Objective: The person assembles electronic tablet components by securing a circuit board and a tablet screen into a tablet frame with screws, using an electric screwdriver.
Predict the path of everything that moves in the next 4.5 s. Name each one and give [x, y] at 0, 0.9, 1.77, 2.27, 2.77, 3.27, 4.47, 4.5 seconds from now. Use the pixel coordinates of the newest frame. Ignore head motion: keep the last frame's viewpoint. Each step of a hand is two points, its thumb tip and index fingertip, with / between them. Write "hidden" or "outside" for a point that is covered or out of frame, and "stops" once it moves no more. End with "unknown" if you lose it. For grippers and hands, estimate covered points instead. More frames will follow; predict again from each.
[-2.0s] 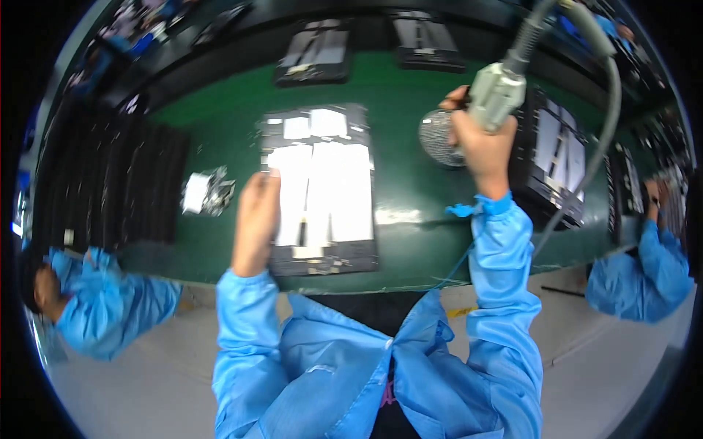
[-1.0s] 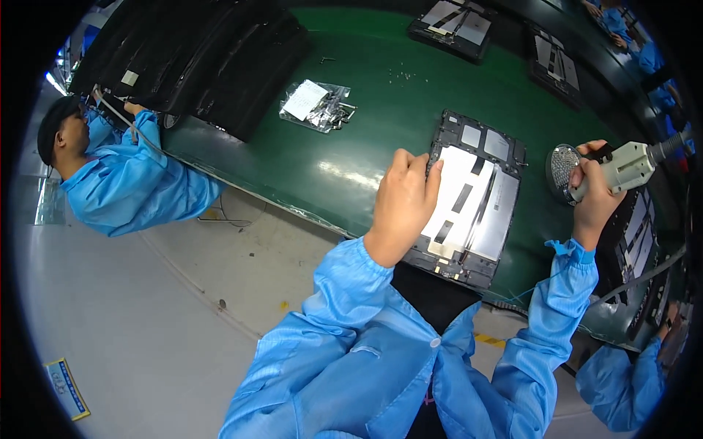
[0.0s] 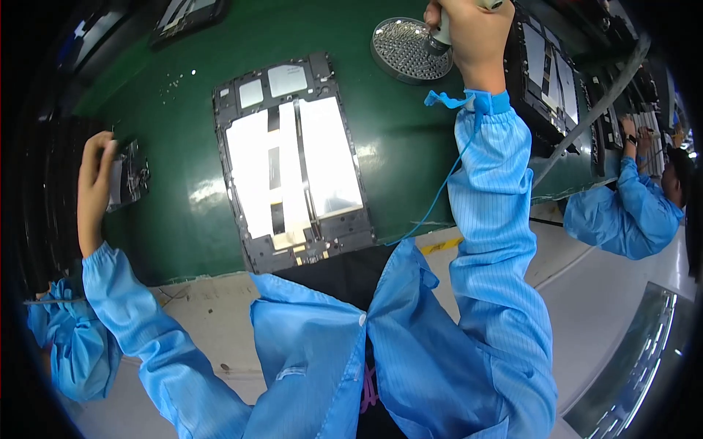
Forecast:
grey electric screwdriver: [456, 16] outside outside outside outside outside outside outside
black tablet frame with silver panel: [293, 167] [293, 167] [293, 167] [293, 167] [293, 167] [293, 167] [314, 156] [313, 156]
small metal bracket: hidden hidden [181, 80] [184, 74] [186, 75] [190, 76] [234, 71] [233, 73]
left hand: [113, 146]/[114, 144] [159, 86]/[172, 73] [172, 91]/[174, 80] [173, 87]/[177, 80] [174, 87]/[179, 80] [178, 85]/[182, 77] [220, 77]/[229, 75] [220, 77]/[228, 75]
right hand: outside outside [451, 3]/outside [452, 3]/outside [449, 5]/outside [448, 4]/outside [176, 6]/outside [176, 6]/outside

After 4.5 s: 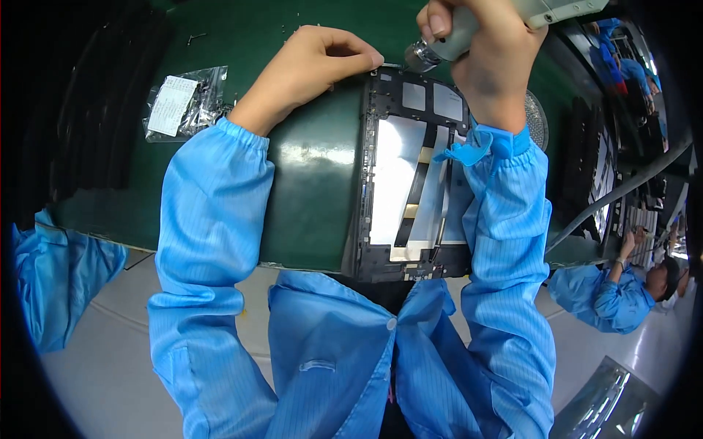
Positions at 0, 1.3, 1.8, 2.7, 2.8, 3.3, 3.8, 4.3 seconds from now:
grey electric screwdriver: [502, 15] [455, 12] [447, 14] [445, 8] [453, 8] [521, 11] [555, 22] [549, 16]
left hand: [377, 62]/[376, 61] [380, 60]/[380, 63] [376, 61]/[376, 65] [374, 59]/[374, 64] [377, 60]/[376, 65] [376, 61]/[374, 58] [407, 83]/[405, 54] [405, 74]/[406, 62]

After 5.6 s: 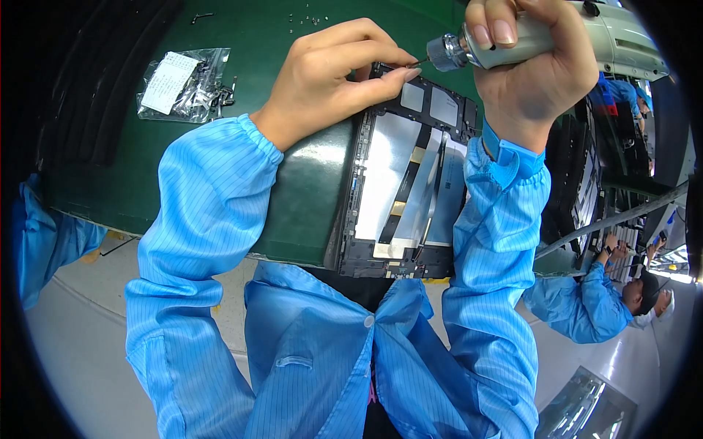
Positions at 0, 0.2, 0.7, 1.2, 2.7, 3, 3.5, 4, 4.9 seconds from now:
grey electric screwdriver: [555, 36] [555, 36] [509, 24] [482, 19] [459, 19] [463, 23] [485, 19] [609, 111] [595, 195]
black tablet frame with silver panel: [406, 179] [406, 179] [405, 176] [402, 177] [405, 177] [405, 177] [406, 179] [413, 177] outside
left hand: [404, 76]/[408, 63] [403, 77]/[409, 62] [368, 40]/[371, 37] [383, 57]/[380, 59] [381, 59]/[379, 57] [383, 58]/[382, 55] [387, 60]/[385, 57] [421, 166]/[349, 120] outside
right hand: outside [536, 0]/outside outside outside outside outside outside [555, 77]/[556, 52] [557, 170]/[570, 150]

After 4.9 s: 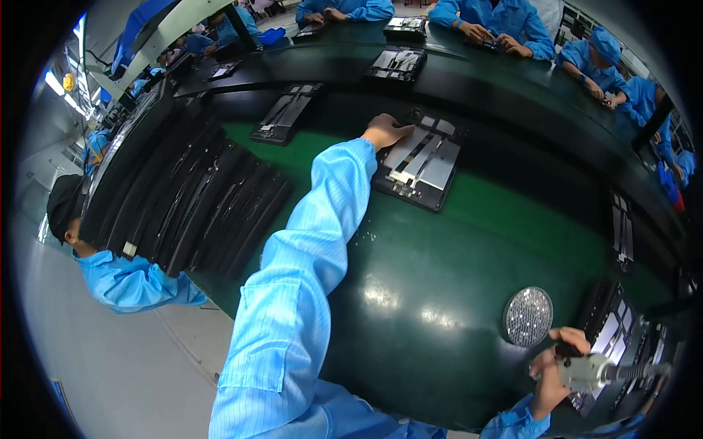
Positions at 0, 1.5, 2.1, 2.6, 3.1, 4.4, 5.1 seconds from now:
grey electric screwdriver: [582, 373] [581, 358] [578, 353] [577, 353] [580, 347] [583, 335] [579, 326]
black tablet frame with silver panel: [422, 160] [451, 215] [451, 215] [407, 153] [347, 187] stops
black tablet frame with silver panel: [397, 64] [393, 150] [411, 344] stops
small metal bracket: hidden hidden hidden hidden [323, 279] hidden [478, 279]
left hand: [413, 125]/[396, 132] [360, 108]/[353, 133] [409, 263]/[390, 244] [371, 173]/[370, 147] [316, 285]/[311, 274] [514, 277]/[515, 270] [483, 269]/[480, 263]
right hand: [547, 354]/[566, 334] [540, 348]/[557, 327] [543, 348]/[556, 326] [540, 345]/[555, 324] [549, 335]/[563, 308] [545, 329]/[556, 308] [540, 329]/[550, 308]

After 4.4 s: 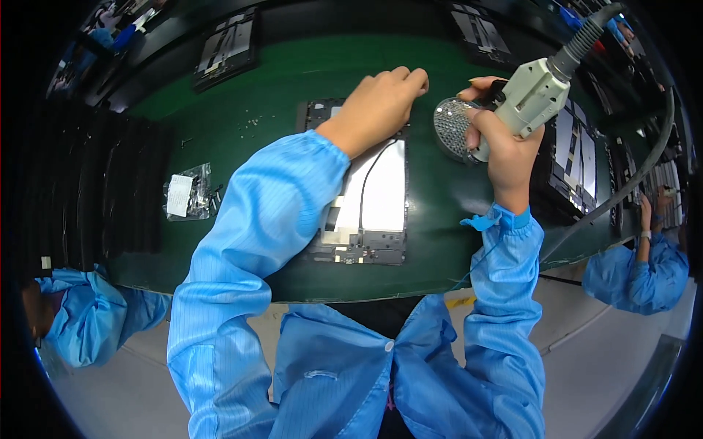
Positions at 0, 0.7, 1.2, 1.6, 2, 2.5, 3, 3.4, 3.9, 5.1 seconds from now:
grey electric screwdriver: [527, 101] [516, 92] [520, 98] [525, 88] [530, 86] [528, 85] [523, 89] [528, 88] [540, 89] [534, 94]
black tablet frame with silver panel: [360, 187] [360, 187] [360, 187] [360, 187] [360, 187] [360, 187] [360, 187] [360, 187] [360, 187] [340, 211]
small metal bracket: hidden [381, 119] [290, 116] [295, 129] [298, 131] [293, 132] [289, 130] [291, 131] [288, 131] [285, 132]
left hand: [415, 94]/[413, 88] [380, 105]/[376, 104] [276, 120]/[280, 113] [281, 130]/[284, 126] [283, 131]/[285, 128] [278, 131]/[281, 127] [278, 133]/[280, 127] [280, 135]/[280, 129] [274, 133]/[279, 129] [272, 134]/[274, 131]
right hand: [476, 111]/[474, 85] [469, 111]/[465, 84] [466, 109]/[463, 82] [478, 93]/[476, 68] [491, 86]/[489, 64] [488, 88]/[485, 71] [484, 86]/[484, 62] [488, 88]/[488, 63] [501, 87]/[499, 74] [500, 88]/[501, 68]

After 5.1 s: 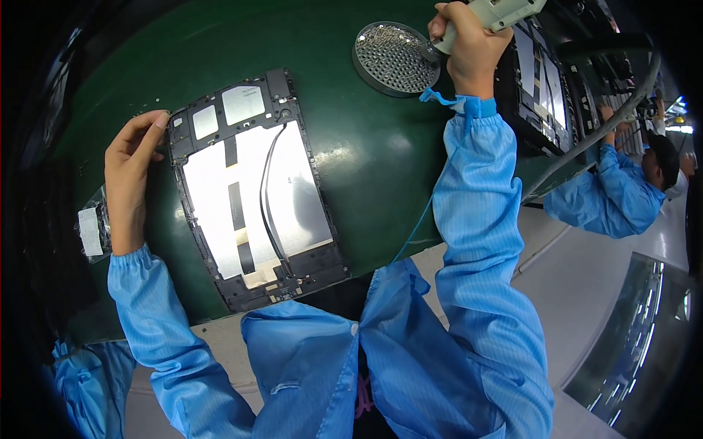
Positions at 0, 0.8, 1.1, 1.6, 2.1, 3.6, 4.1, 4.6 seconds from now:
grey electric screwdriver: [494, 13] [506, 8] outside [177, 56] [182, 89] [174, 121] [173, 104] outside
black tablet frame with silver panel: [256, 194] [272, 209] [292, 231] [292, 229] [285, 235] [287, 233] [286, 237] [300, 219]
small metal bracket: [177, 112] [194, 123] [215, 139] [220, 135] hidden hidden hidden hidden
left hand: [161, 121]/[165, 116] [179, 134]/[183, 127] [199, 149]/[203, 142] [205, 142]/[214, 133] [194, 145]/[205, 136] [194, 143]/[205, 134] [198, 145]/[204, 140] [258, 185]/[206, 182]
right hand: [448, 5]/outside [450, 1]/outside outside [138, 96]/[128, 57] [135, 86]/[127, 57] [120, 111]/[116, 101] [128, 112]/[117, 94] outside

